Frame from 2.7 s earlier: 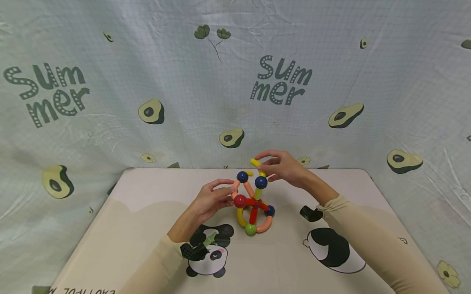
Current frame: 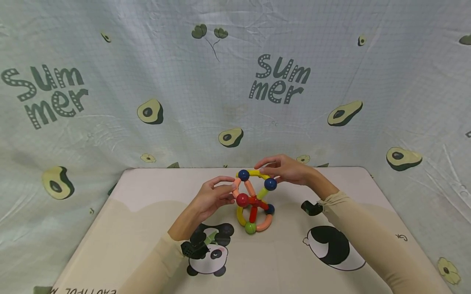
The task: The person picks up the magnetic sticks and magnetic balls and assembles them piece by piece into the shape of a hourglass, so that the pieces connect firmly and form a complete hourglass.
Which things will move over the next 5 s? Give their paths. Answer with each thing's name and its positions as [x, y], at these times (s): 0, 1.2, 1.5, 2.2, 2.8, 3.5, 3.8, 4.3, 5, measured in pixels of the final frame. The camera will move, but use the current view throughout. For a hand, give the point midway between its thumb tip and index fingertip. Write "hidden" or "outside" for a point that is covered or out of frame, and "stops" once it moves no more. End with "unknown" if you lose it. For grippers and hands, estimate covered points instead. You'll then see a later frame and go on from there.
magnetic stick-and-ball hourglass structure: [254, 202] [252, 201] [245, 201] [238, 200] stops
yellow curved magnetic stick: [259, 174] [258, 173] [250, 173] [242, 172] stops
yellow curved magnetic stick: hidden hidden hidden hidden hidden hidden [262, 180] [272, 181] [276, 195]
left hand: [232, 182] [230, 182] [223, 181] [215, 181] stops
right hand: [255, 170] [259, 207] [252, 206] [247, 184] [237, 175] [246, 178] [254, 177] [265, 177] [269, 189]

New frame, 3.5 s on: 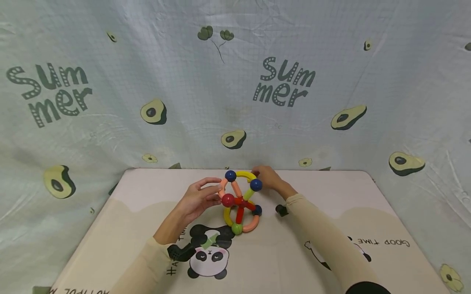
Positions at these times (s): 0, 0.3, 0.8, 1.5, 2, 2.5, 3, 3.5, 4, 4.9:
yellow curved magnetic stick: hidden [264, 182] [275, 183] [279, 198] [272, 201] [268, 200] [261, 202] [255, 203] [253, 203] [248, 201]
right hand: [248, 180] [256, 179] [267, 179] [272, 192] [266, 196] [262, 194] [259, 197] [257, 197] [253, 199] [247, 198]

